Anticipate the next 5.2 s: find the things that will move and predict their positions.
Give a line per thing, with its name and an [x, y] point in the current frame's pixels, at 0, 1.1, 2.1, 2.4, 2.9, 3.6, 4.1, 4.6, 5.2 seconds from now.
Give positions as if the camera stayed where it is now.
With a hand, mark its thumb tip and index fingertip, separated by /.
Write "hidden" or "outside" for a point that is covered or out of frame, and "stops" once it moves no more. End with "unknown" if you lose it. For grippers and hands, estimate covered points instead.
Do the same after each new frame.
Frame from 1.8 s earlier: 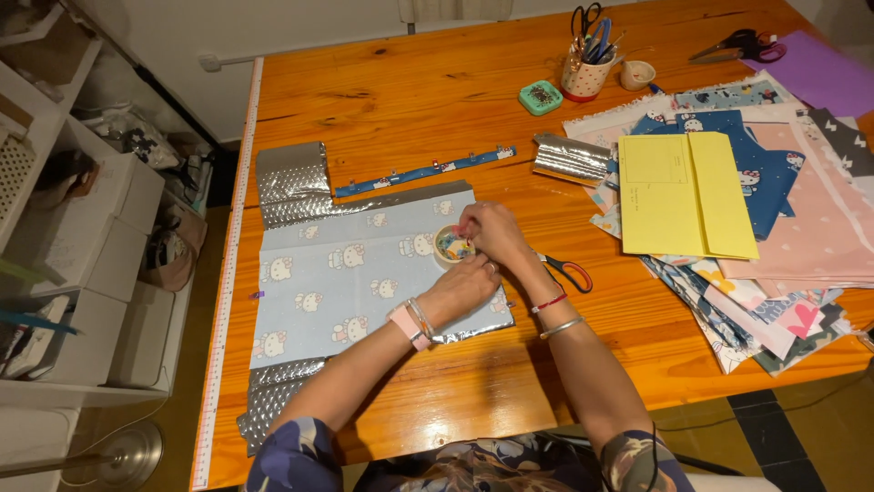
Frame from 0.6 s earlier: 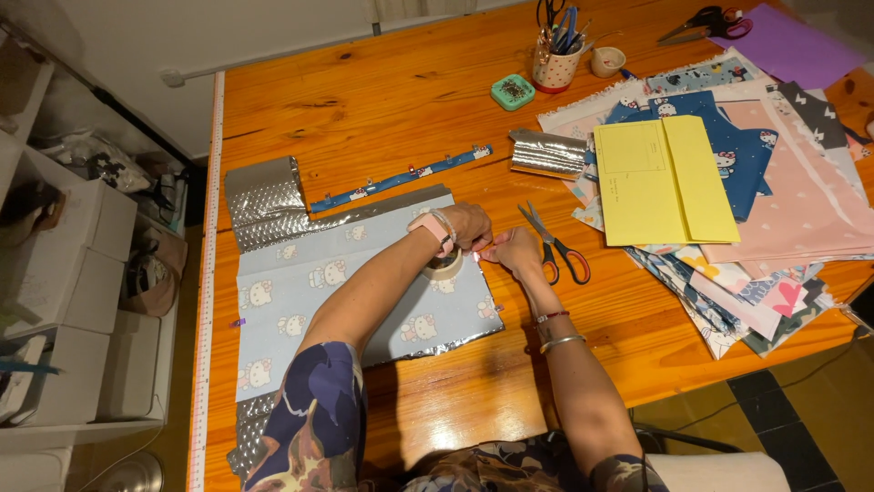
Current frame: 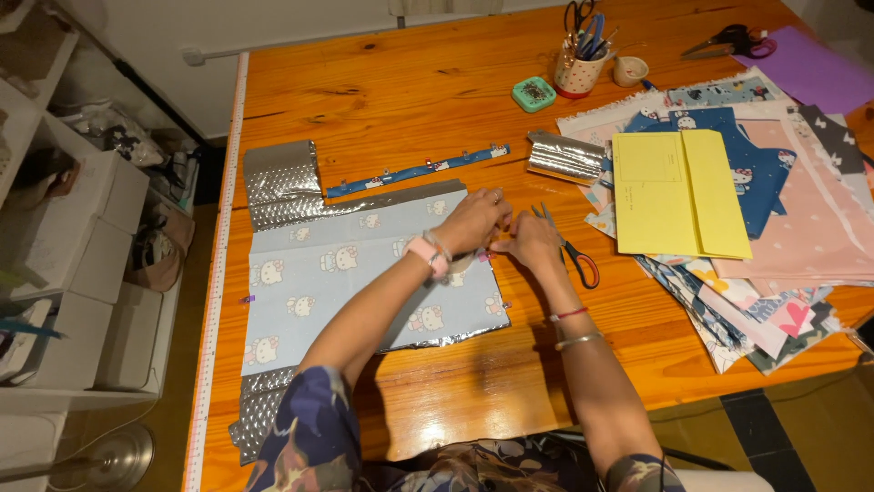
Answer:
black and orange scissors: [567, 249] [543, 230] [482, 346] [470, 345] [469, 345] [456, 349] [454, 349] [450, 348] [439, 350]
light blue Hello Kitty fabric: [355, 276] [355, 276] [349, 270] [339, 274] [336, 275] [335, 283] [341, 279] [339, 288] [342, 288]
left hand: [494, 236]/[502, 225] [389, 324]/[349, 313] [434, 321]/[445, 331] [431, 322]/[442, 328] [434, 325]/[446, 331] [435, 327]/[445, 330] [385, 312]/[395, 315] [386, 318]/[399, 321] [391, 318]/[399, 322]
right hand: [496, 249]/[514, 238] [551, 255]/[560, 244] [488, 337]/[493, 345] [478, 335]/[487, 342] [488, 346]/[491, 345] [470, 346]/[476, 341] [466, 345]/[475, 341] [466, 344]/[477, 337] [452, 345]/[466, 340]

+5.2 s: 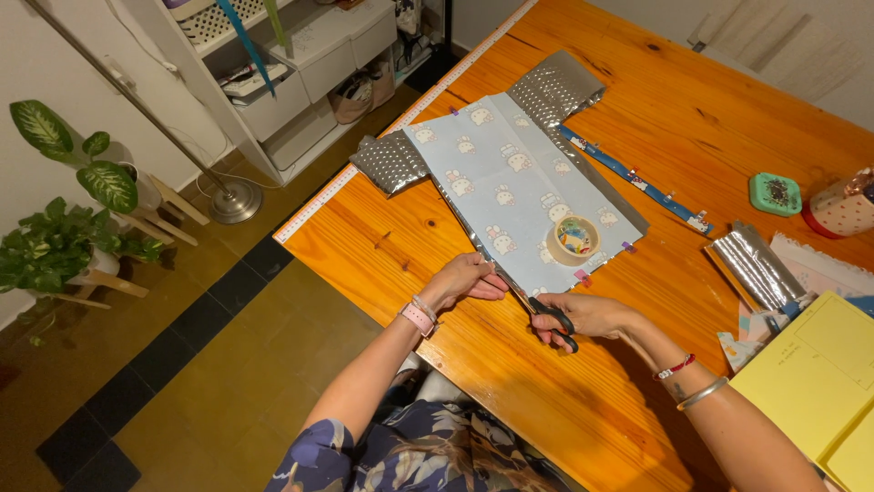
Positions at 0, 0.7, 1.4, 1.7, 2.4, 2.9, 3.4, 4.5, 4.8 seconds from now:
black and orange scissors: [534, 305] [515, 284] [504, 261] [495, 248] [475, 226] [464, 206] [448, 186] [432, 166] [425, 168]
light blue Hello Kitty fabric: [519, 195] [517, 195] [520, 195] [517, 193] [512, 185] [512, 174] [505, 163] [503, 134] [503, 134]
small silver insulation piece: [391, 163] [391, 163] [391, 163] [391, 163] [391, 163] [391, 163] [391, 163] [380, 134] [377, 142]
left hand: [494, 266]/[496, 275] [498, 266]/[501, 275] [500, 266]/[506, 276] [501, 270]/[508, 274] [498, 264]/[503, 270] [498, 260]/[505, 269] [498, 255]/[503, 264] [381, 156]/[385, 157] [384, 166]/[386, 166]
right hand: [526, 323]/[536, 330] [505, 297]/[518, 310] [490, 273]/[503, 283] [485, 260]/[498, 270] [465, 236]/[480, 242] [453, 214]/[469, 221] [432, 190]/[448, 202] [421, 166]/[434, 182] [416, 168]/[431, 185]

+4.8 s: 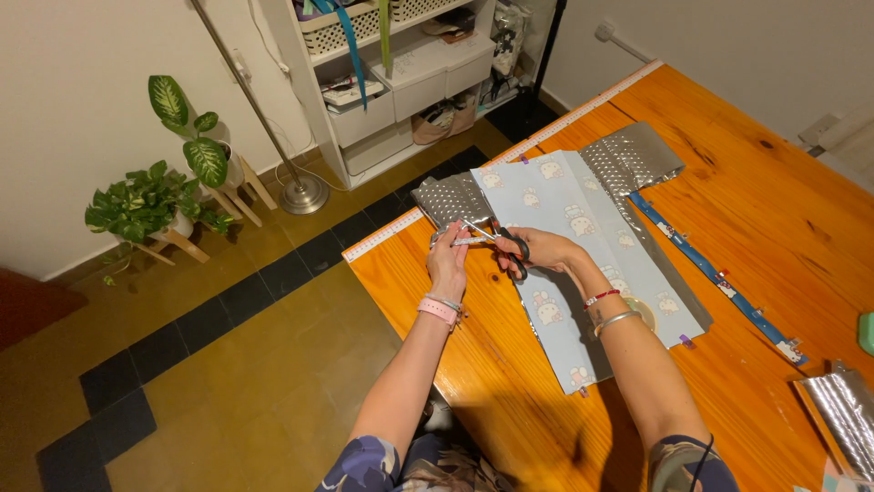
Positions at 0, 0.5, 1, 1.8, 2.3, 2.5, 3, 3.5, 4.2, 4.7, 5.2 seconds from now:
black and orange scissors: [494, 239] [490, 234] [483, 221] [730, 225] [840, 354] [748, 312] [755, 312] [705, 357] [668, 449] [679, 428] [700, 424]
light blue Hello Kitty fabric: [584, 249] [584, 249] [584, 249] [584, 249] [606, 224] [614, 230] [638, 229] [652, 231] [654, 239] [662, 251] [664, 252]
small round bowl of clips: [642, 314] [642, 314] [642, 314] [642, 314] [642, 314] [650, 289] [651, 289] [614, 276] [639, 300] [661, 321] [661, 321]
small silver insulation piece: [452, 201] [449, 205] [445, 204] [707, 178] outside outside stops
silver insulation piece with long tail: [632, 160] [632, 160] [632, 160] [632, 160] [632, 160] [653, 142] [718, 163] [768, 222] [773, 233] [788, 248] [795, 247]
purple sewing clip: [686, 340] [686, 340] [686, 340] [696, 325] [704, 312] [707, 306] [716, 329] [664, 338] [753, 376] stops
left hand: [454, 225]/[455, 222] [452, 228]/[454, 225] [453, 227]/[453, 224] [656, 222]/[654, 226] [727, 348]/[747, 313] [692, 353]/[705, 320] [630, 343]/[661, 339] [581, 315]/[599, 310] [647, 345]/[666, 359] [698, 389]/[703, 397] [700, 394]/[704, 401]
right hand: [486, 239]/[495, 255] [479, 225]/[490, 241] [470, 211]/[481, 229] [690, 215]/[723, 212] [812, 328]/[854, 350] [728, 330]/[745, 323] [717, 320]/[737, 315] [676, 351]/[688, 359] [643, 455]/[647, 464] [662, 407]/[655, 429] [679, 413]/[669, 430]

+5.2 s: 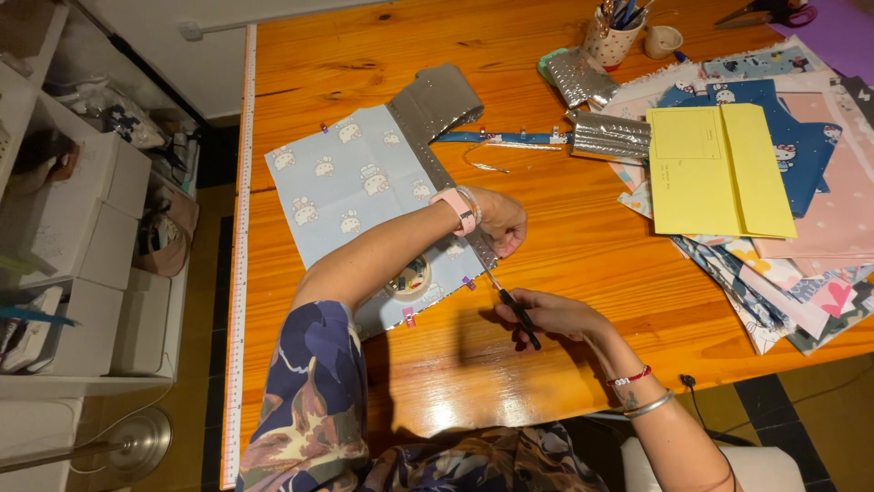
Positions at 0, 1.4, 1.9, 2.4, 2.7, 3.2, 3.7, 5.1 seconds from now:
black and orange scissors: [507, 298] [500, 290] [527, 288] [520, 279] [524, 281] [516, 277] [474, 225] [453, 191]
light blue Hello Kitty fabric: [371, 212] [373, 218] [389, 218] [388, 221] [385, 225] [382, 224] [384, 227] [384, 234]
left hand: [498, 256]/[504, 256] [505, 257]/[500, 259] [531, 247]/[532, 253] [529, 239]/[529, 239] [540, 248]/[533, 231] [534, 217]/[528, 221] [531, 228]/[529, 224] [553, 219]/[530, 235]
right hand: [490, 311]/[502, 320] [478, 299]/[493, 304] [506, 299]/[516, 293] [498, 284]/[506, 278] [499, 281]/[504, 274] [504, 262]/[501, 255] [482, 245]/[485, 237] [431, 189]/[447, 188]

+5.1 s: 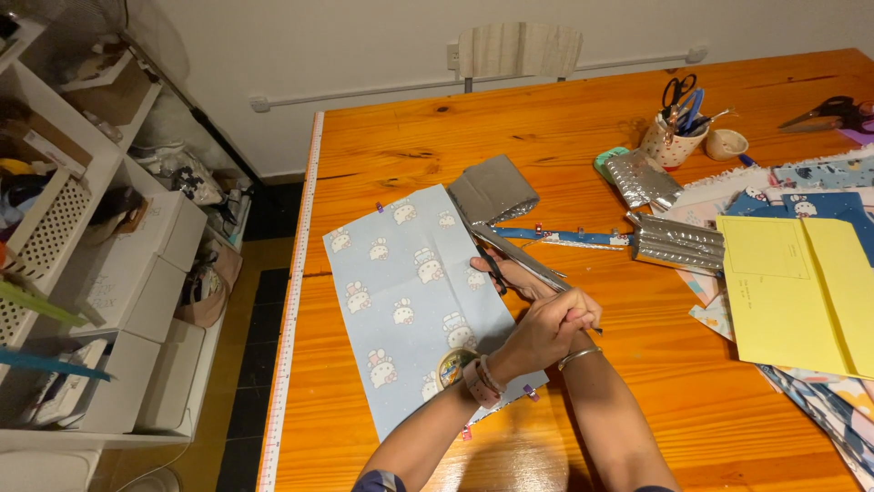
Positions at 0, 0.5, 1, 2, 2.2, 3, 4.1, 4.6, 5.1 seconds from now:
black and orange scissors: [489, 262] [483, 249] [468, 237] [471, 236] [470, 234] [461, 223] [488, 217] [547, 304] [484, 377]
light blue Hello Kitty fabric: [421, 303] [423, 297] [418, 300] [428, 309] [427, 309] [426, 313] [427, 323] [327, 351] [327, 351]
silver insulation piece with long tail: [493, 191] [492, 188] [482, 194] [482, 194] [482, 194] [482, 194] [508, 189] [529, 188] [515, 194]
left hand: [593, 309]/[570, 323] [597, 307]/[575, 322] [528, 252]/[531, 232] [422, 187]/[419, 179] [424, 188]/[419, 174] [424, 190]/[424, 179] [435, 208]/[427, 190] [495, 211]/[505, 199] [508, 226]/[516, 206]
right hand: [468, 261]/[483, 259] [463, 243]/[476, 245] [454, 241]/[467, 240] [453, 241]/[469, 243] [451, 239]/[469, 242] [444, 229]/[461, 237] [475, 215]/[478, 218] [550, 340]/[558, 319] [587, 265]/[605, 231]

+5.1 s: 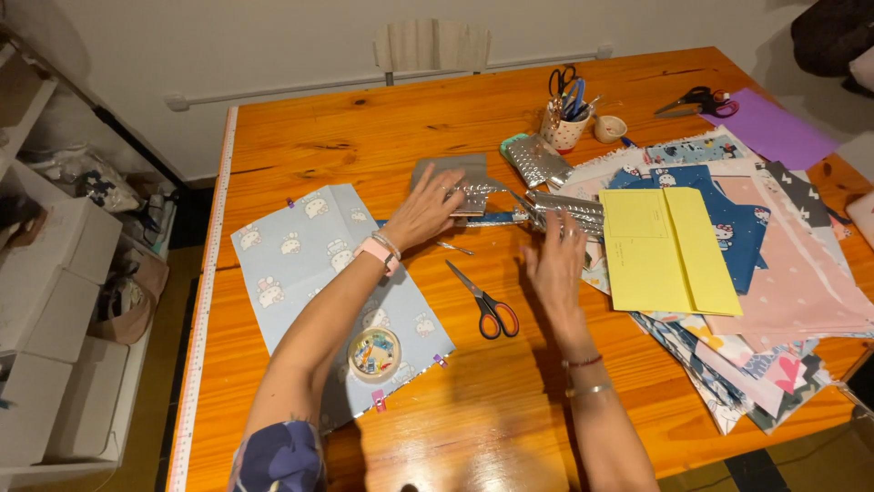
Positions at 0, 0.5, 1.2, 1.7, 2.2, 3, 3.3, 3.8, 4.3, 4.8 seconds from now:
black and orange scissors: [485, 301] [485, 301] [485, 301] [485, 301] [485, 301] [485, 301] [485, 301] [485, 301] [425, 273] [484, 315]
light blue Hello Kitty fabric: [335, 298] [335, 298] [335, 298] [335, 298] [335, 298] [289, 294] [294, 306] [300, 309] [271, 297] [312, 319]
small round bowl of clips: [374, 354] [374, 354] [374, 354] [374, 354] [344, 358] [305, 364] [297, 386] [280, 407] [332, 374] [332, 374]
dark blue fabric strap with clips: [471, 220] [471, 220] [471, 220] [471, 220] [397, 259] [367, 261] [345, 276] [345, 266] [405, 284] [405, 284]
silver insulation piece with long tail: [455, 186] [422, 197] [413, 177] [393, 159] stops
curled silver insulation piece: [568, 215] [568, 215] [519, 218] [447, 209] stops
purple sewing clip: [440, 359] [440, 359] [440, 359] [440, 359] [440, 359] [385, 363] [384, 381] [390, 381] [391, 369] [391, 369]
left hand: [452, 218]/[458, 198] [399, 200]/[400, 202] [407, 180]/[394, 188] [416, 251]/[418, 254] [402, 261]/[410, 234] [287, 345]/[265, 309] [285, 350]/[272, 308] [285, 350]/[275, 308] [253, 347]/[227, 322] [313, 426]/[315, 407]
right hand: [526, 250]/[540, 218] [432, 228]/[444, 188] [524, 227]/[526, 215] [428, 251]/[417, 239] [468, 247]/[464, 235] [400, 252]/[405, 245] [365, 254]/[376, 235] [375, 252]/[372, 234] [435, 294]/[434, 267] [521, 356]/[528, 342]

